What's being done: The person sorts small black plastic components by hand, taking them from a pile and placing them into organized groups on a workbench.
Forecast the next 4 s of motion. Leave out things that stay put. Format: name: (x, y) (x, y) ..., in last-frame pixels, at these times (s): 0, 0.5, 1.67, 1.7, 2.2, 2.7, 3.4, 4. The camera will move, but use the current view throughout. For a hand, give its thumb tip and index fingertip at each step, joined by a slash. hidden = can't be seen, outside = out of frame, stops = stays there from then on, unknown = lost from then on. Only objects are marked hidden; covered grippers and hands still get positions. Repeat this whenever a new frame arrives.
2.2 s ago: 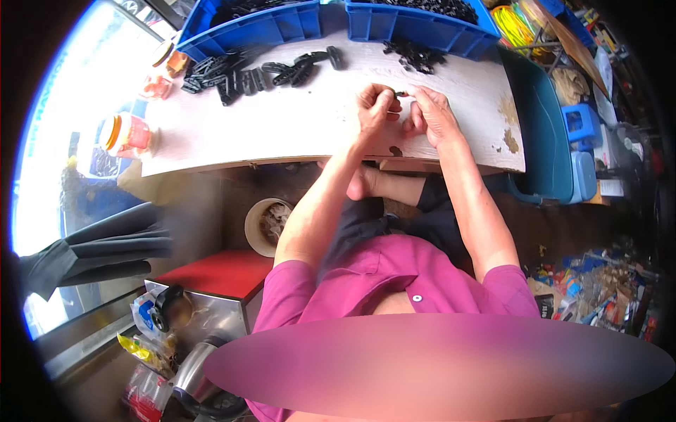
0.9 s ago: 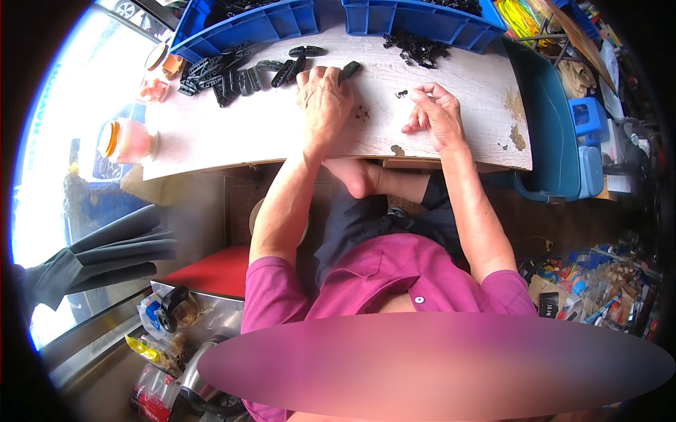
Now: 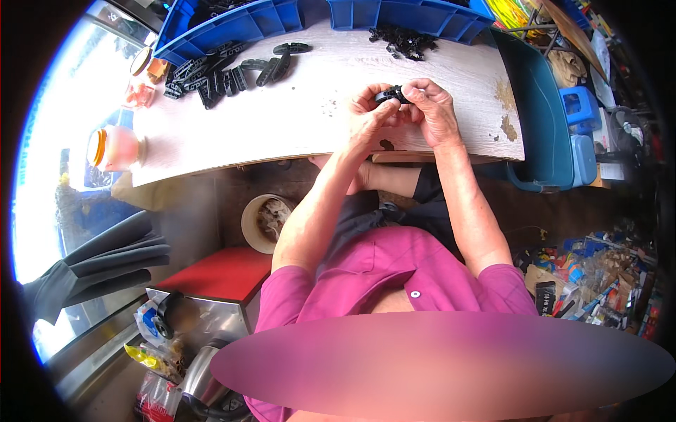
oblong black plastic housing: (387, 95) (394, 98) (510, 80) (514, 80) hidden hidden hidden hidden
small black plastic clip: hidden hidden hidden hidden hidden hidden (401, 60) (408, 78)
left hand: (395, 101)/(394, 90) (390, 89)/(389, 90) (375, 49)/(372, 42) (376, 50)/(373, 43) (377, 66)/(377, 55) (378, 64)/(383, 54) (393, 65)/(391, 64) (403, 72)/(401, 72)
right hand: (408, 90)/(406, 88) (403, 90)/(402, 89) (505, 84)/(494, 92) (505, 83)/(494, 91) (435, 71)/(437, 78) (431, 72)/(432, 80) (424, 72)/(422, 74) (419, 76)/(416, 74)

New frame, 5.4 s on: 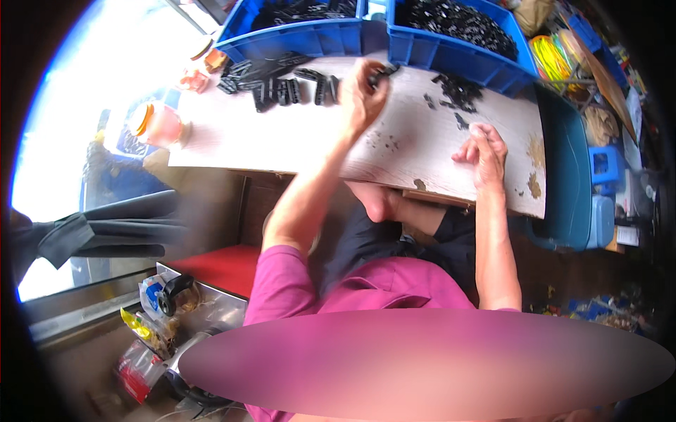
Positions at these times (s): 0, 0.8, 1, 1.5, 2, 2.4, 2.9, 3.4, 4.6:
oblong black plastic housing: (382, 73) (449, 131) (457, 137) (453, 134) (455, 136) (525, 135) hidden hidden hidden
small black plastic clip: (429, 101) (429, 101) (429, 101) (429, 101) (429, 101) (436, 110) (446, 121) (452, 136) (456, 137)
left hand: (386, 79)/(380, 67) (459, 137)/(460, 132) (455, 127)/(459, 129) (447, 123)/(450, 128) (451, 125)/(452, 128) (417, 99)/(418, 95) (439, 126)/(440, 119) (449, 140)/(449, 127) (333, 95)/(327, 86)
right hand: (473, 129)/(470, 127) (467, 130)/(466, 129) (466, 128)/(465, 127) (463, 124)/(459, 131) (462, 126)/(460, 139) (537, 137)/(529, 156) (469, 126)/(468, 128) (463, 131)/(459, 132) (465, 139)/(464, 136)

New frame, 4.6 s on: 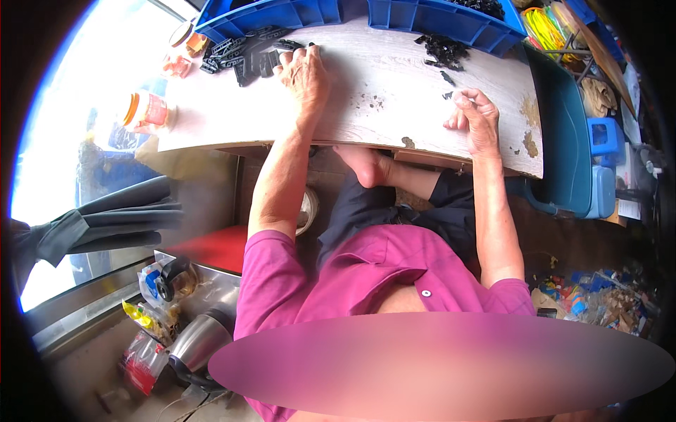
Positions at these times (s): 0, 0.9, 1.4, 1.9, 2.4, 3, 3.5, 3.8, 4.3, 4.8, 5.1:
oblong black plastic housing: (312, 47) (363, 61) (437, 101) (436, 96) (440, 100) (440, 95) (542, 108) hidden hidden hidden hidden
oblong black plastic housing: (299, 56) (299, 56) (299, 56) (299, 56) (299, 56) (299, 56) (299, 56) (299, 56) (299, 56) (295, 48) (319, 55)
small black plastic clip: hidden hidden hidden hidden hidden hidden hidden (429, 66) (440, 97) stops
left hand: (321, 61)/(314, 52) (365, 70)/(359, 63) (449, 107)/(447, 98) (444, 98)/(446, 99) (435, 88)/(438, 92) (433, 88)/(436, 89) (427, 64)/(423, 58) (424, 74)/(424, 69) (435, 105)/(436, 103) (300, 58)/(292, 52) (315, 62)/(313, 52)
right hand: (458, 97)/(456, 94) (463, 93)/(459, 91) (456, 95)/(453, 94) (450, 95)/(450, 91) (449, 85)/(448, 91) (451, 88)/(451, 102) (543, 113)/(529, 116) (488, 92)/(485, 96) (445, 95)/(444, 94) (453, 94)/(452, 93) (453, 95)/(452, 94)

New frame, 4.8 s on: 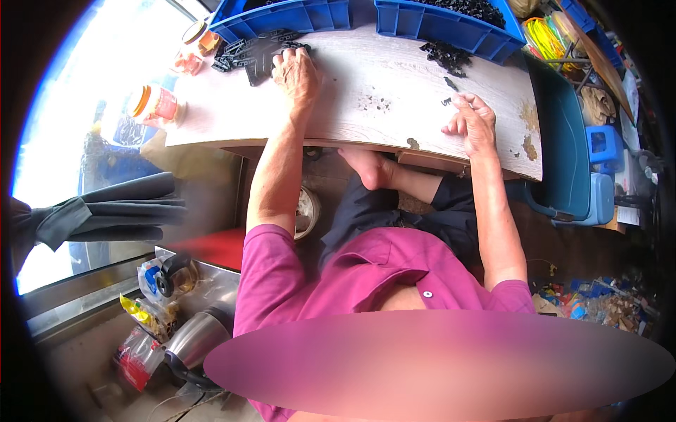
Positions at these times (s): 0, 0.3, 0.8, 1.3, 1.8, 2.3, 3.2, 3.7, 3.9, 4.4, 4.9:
oblong black plastic housing: (305, 52) (329, 59) (381, 82) (406, 101) (436, 101) (447, 106) (445, 107) (448, 106) (466, 102) (539, 113) hidden
small black plastic clip: (451, 83) (451, 83) (451, 83) (451, 83) (451, 83) (451, 83) (451, 83) (451, 83) (451, 83) (454, 83) (460, 105)
left hand: (310, 62)/(303, 55) (325, 65)/(324, 56) (384, 87)/(379, 79) (401, 102)/(394, 96) (430, 109)/(428, 101) (445, 109)/(447, 103) (438, 97)/(438, 99) (439, 99)/(441, 100) (442, 89)/(440, 77) (451, 87)/(451, 85) (442, 95)/(439, 90)
right hand: (455, 99)/(454, 98) (455, 100)/(455, 99) (459, 94)/(456, 95) (460, 98)/(461, 101) (468, 95)/(464, 95) (459, 100)/(458, 99) (456, 98)/(453, 101) (453, 98)/(450, 108) (480, 100)/(474, 111) (510, 102)/(506, 106) (468, 103)/(467, 106)

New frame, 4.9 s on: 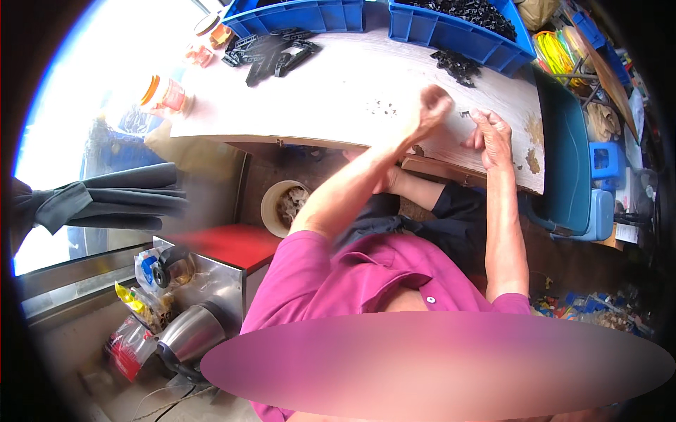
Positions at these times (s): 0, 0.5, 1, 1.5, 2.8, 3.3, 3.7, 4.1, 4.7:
oblong black plastic housing: (296, 60) (315, 58) (359, 82) (361, 85) (446, 116) (444, 115) (444, 119) (508, 111) hidden
left hand: (447, 102)/(444, 98) (313, 63)/(311, 59) (354, 95)/(356, 81) (350, 87)/(365, 74) (456, 123)/(457, 116) (443, 104)/(444, 107) (440, 109)/(441, 109) (436, 65)/(427, 57) (425, 65)/(423, 64)
right hand: (473, 112)/(472, 115) (477, 108)/(475, 113) (477, 109)/(475, 115) (477, 110)/(474, 113) (463, 112)/(463, 114) (455, 107)/(454, 110) (452, 109)/(447, 119) (519, 116)/(510, 128) (486, 101)/(484, 104)

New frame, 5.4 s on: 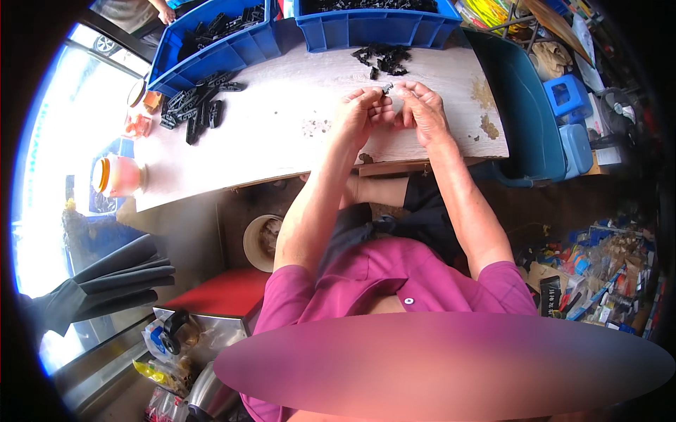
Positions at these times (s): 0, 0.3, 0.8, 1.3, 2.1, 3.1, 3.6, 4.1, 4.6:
oblong black plastic housing: (214, 113) (214, 113) (217, 110) (306, 109) (385, 107) (448, 84) hidden hidden hidden
small black plastic clip: (387, 89) (388, 98) (388, 96) (389, 100) (393, 102) hidden hidden hidden hidden
small black plastic clip: hidden hidden hidden hidden hidden hidden (386, 90) (395, 103) (393, 102)
left hand: (379, 92)/(380, 93) (380, 95)/(383, 98) (217, 117)/(212, 116) (301, 117)/(296, 104) (395, 109)/(393, 103) (371, 71)/(359, 66) (385, 97)/(379, 94) (346, 107)/(334, 92) (214, 114)/(206, 103)
right hand: (397, 91)/(394, 90) (392, 92)/(391, 90) (399, 94)/(397, 94) (401, 103)/(399, 98) (402, 101)/(400, 99) (461, 85)/(458, 104) (420, 91)/(418, 91) (405, 102)/(404, 101) (403, 100)/(403, 101)

